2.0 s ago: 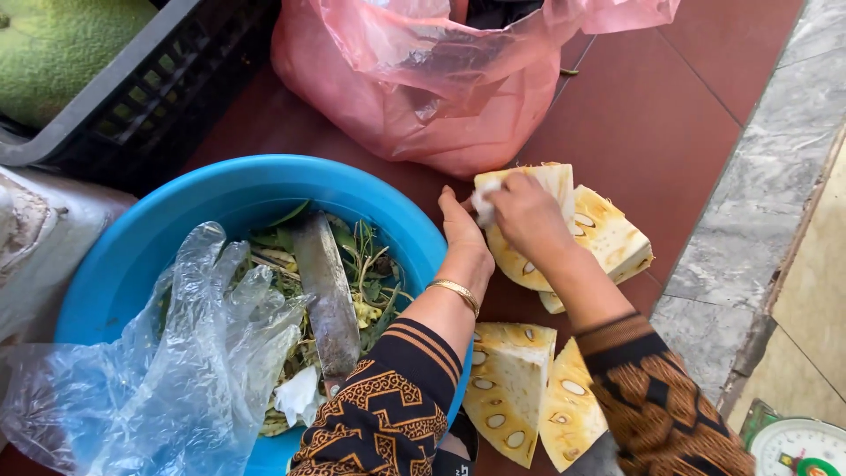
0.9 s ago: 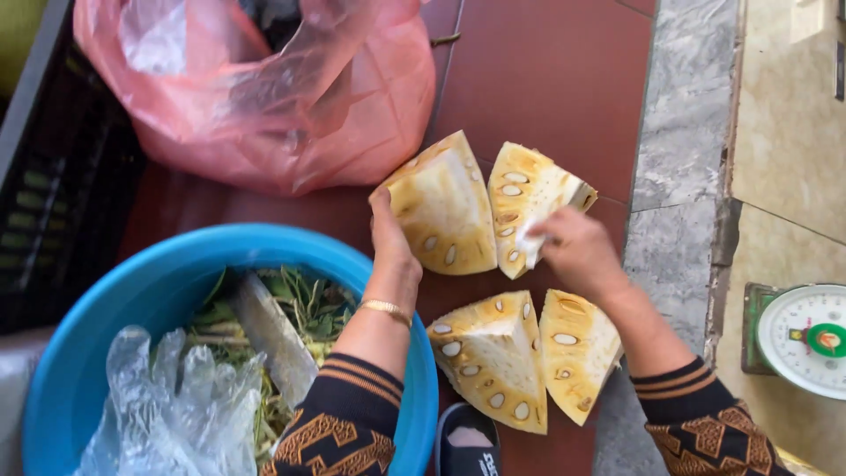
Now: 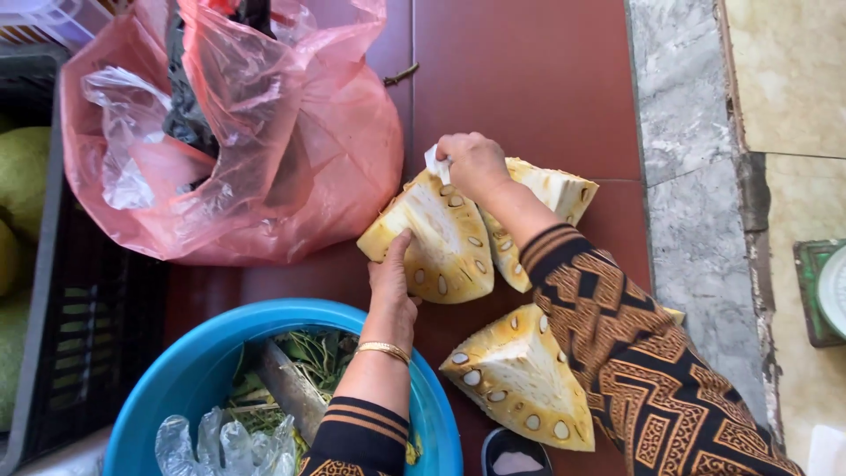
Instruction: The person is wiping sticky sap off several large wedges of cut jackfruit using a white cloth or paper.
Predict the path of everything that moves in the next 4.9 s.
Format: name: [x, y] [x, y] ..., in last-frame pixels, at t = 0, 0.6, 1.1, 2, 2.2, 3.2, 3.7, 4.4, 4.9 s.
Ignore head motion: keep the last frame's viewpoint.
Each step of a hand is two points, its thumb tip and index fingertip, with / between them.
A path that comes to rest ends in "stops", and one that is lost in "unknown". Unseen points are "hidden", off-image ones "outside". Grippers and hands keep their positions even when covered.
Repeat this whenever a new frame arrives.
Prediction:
crumpled white tissue: [438, 163] [480, 261] [476, 305] [455, 259] [473, 211] [501, 172] [489, 206] [505, 261] [563, 195]
pointed jackfruit wedge: [542, 209] [542, 209] [542, 209] [542, 209] [542, 209] [542, 209] [525, 215] [523, 205] [524, 215]
left hand: [414, 225]/[373, 256] [411, 230]/[377, 253] [411, 229]/[389, 251] [408, 222]/[389, 245] [408, 222]/[388, 245] [401, 231]/[361, 247] stops
right hand: [456, 156]/[446, 159] [490, 266]/[475, 257] [487, 289]/[474, 279] [462, 255]/[457, 248] [482, 221]/[476, 217] [519, 192]/[521, 192] [500, 221]/[500, 216] [521, 268]/[520, 268] [575, 209]/[571, 198]

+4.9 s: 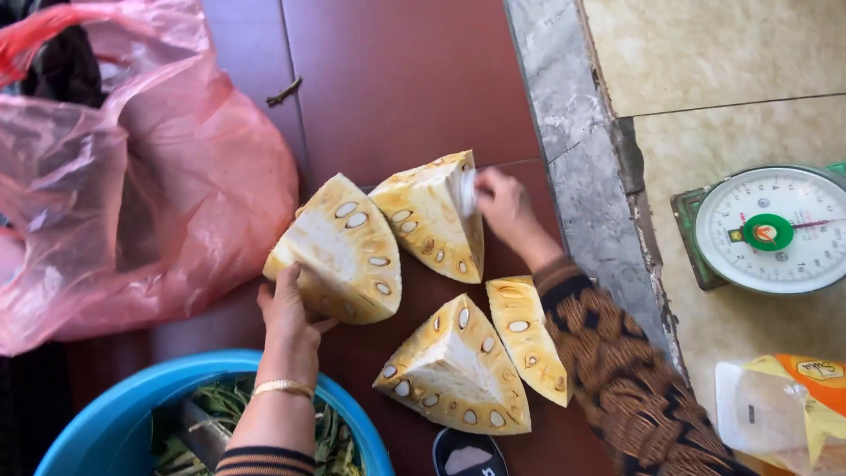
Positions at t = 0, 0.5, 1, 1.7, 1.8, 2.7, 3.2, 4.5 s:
crumpled white tissue: [468, 192] [473, 190] [512, 209] [506, 211] [500, 209] [495, 175] [481, 277] outside
large jackfruit wedge: [337, 251] [347, 248] [345, 249] [344, 249] [344, 249] [346, 250] [348, 251] [335, 275]
left hand: [300, 257]/[266, 280] [299, 258]/[265, 282] [299, 261]/[265, 281] [301, 257]/[266, 281] [301, 258]/[266, 281] [302, 262]/[271, 276] [307, 263]/[262, 285] outside
right hand: [482, 203]/[477, 193] [481, 192]/[482, 193] [533, 204]/[531, 208] [527, 228]/[525, 205] [517, 227]/[518, 202] [499, 193]/[502, 181] [492, 295]/[488, 288] outside

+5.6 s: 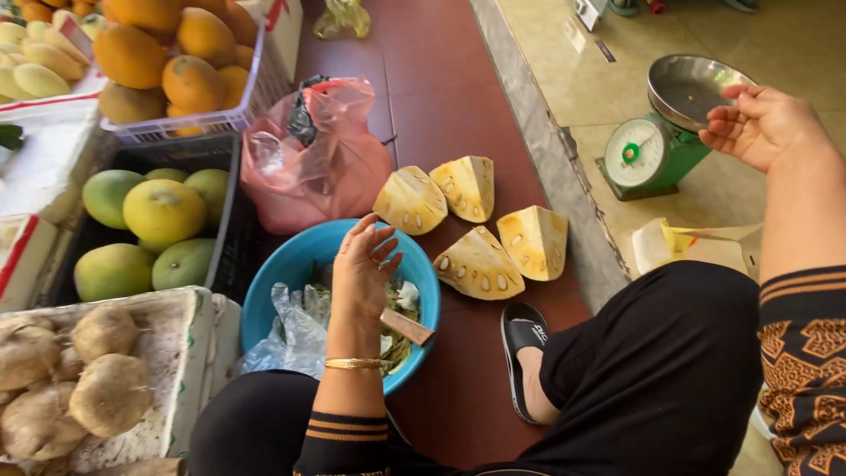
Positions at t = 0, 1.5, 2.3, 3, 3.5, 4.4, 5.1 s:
crumpled white tissue: hidden hidden hidden [704, 266] [768, 229] [493, 302] [533, 246]
left hand: [377, 229]/[376, 216] [218, 314]/[221, 314] [307, 271]/[310, 266] [347, 267]/[341, 263] [379, 252]/[372, 247] [485, 293]/[490, 298] [464, 297]/[479, 310]
right hand: [734, 97]/[726, 94] [403, 339]/[402, 338] [821, 188]/[811, 191] [709, 260]/[712, 263] [783, 240]/[792, 241] [504, 317]/[494, 289] [534, 250]/[534, 242]

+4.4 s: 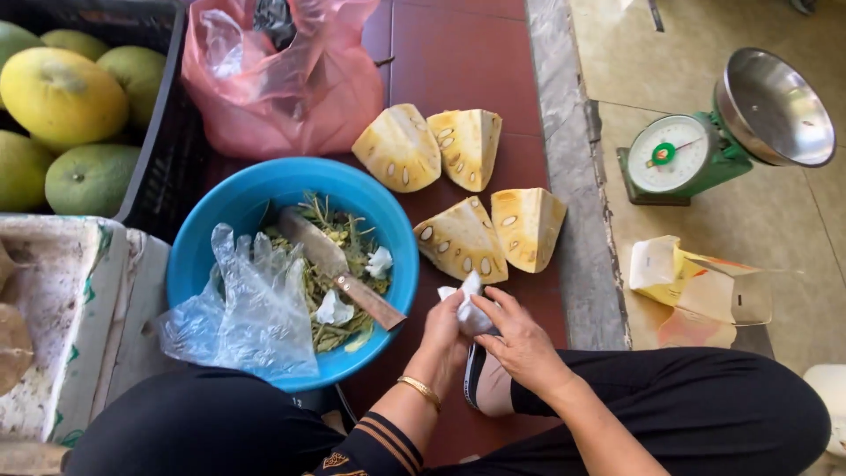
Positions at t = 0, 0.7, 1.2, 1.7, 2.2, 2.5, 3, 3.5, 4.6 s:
crumpled white tissue: [469, 304] [527, 247] [489, 229] [470, 200] [482, 209] [475, 231] [496, 261] [516, 206] [552, 239]
left hand: [461, 287]/[463, 290] [436, 286]/[448, 299] [416, 259]/[432, 275] [412, 252]/[426, 268] [414, 256]/[428, 266] [413, 257]/[429, 266] [416, 262]/[429, 271] [409, 259]/[425, 272] [410, 238]/[425, 260]
right hand: [481, 332]/[477, 297] [527, 251]/[528, 242] [493, 230]/[494, 234] [489, 209]/[477, 200] [499, 225]/[484, 222] [474, 239]/[479, 247] [505, 268]/[509, 272] [522, 225]/[522, 227] [563, 248]/[555, 246]

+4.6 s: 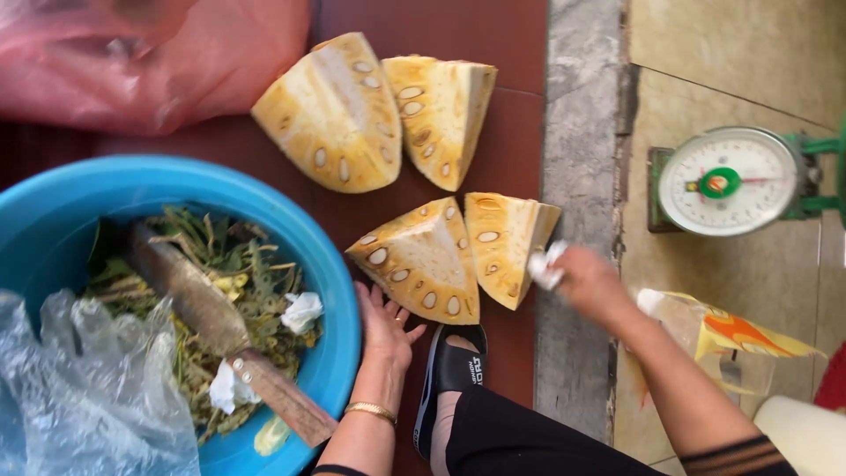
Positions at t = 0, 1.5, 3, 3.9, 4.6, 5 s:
crumpled white tissue: [546, 266] [518, 300] [485, 324] [432, 217] [397, 52] [375, 118]
left hand: [354, 278]/[375, 285] [362, 268]/[376, 276] [358, 294]/[377, 289] [378, 237]/[428, 207] [281, 131]/[298, 159] [250, 80]/[279, 114]
right hand: [558, 282]/[549, 276] [519, 299]/[517, 285] [490, 311]/[488, 316] [463, 219]/[446, 202] [403, 67]/[399, 51] [386, 134]/[367, 124]

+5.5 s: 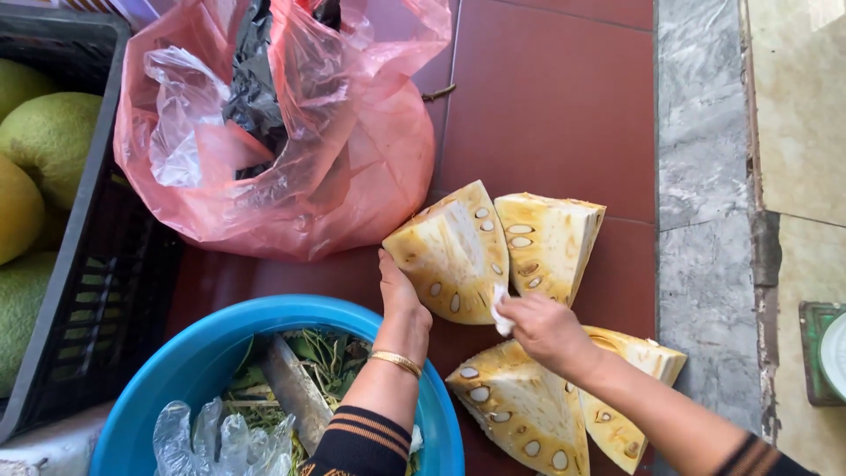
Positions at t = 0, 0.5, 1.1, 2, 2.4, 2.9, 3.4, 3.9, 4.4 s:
crumpled white tissue: [501, 311] [493, 223] [474, 220] [397, 219] [427, 260] [485, 319] [518, 320] [592, 281] [547, 289]
large jackfruit wedge: [452, 254] [447, 254] [443, 257] [440, 267] [449, 253] stops
left hand: [383, 235]/[404, 254] [389, 236]/[409, 262] [380, 236]/[407, 249] [360, 252]/[403, 253] [370, 263]/[412, 265] [368, 267]/[395, 282] [368, 266]/[392, 281] [364, 252]/[401, 258] [413, 256]/[413, 257]
right hand: [511, 305]/[493, 292] [501, 232]/[491, 233] [488, 235]/[481, 222] [417, 225]/[409, 229] [448, 268]/[441, 272] [491, 325]/[500, 324] [533, 318]/[530, 323] [598, 300]/[587, 286] [557, 292]/[549, 297]

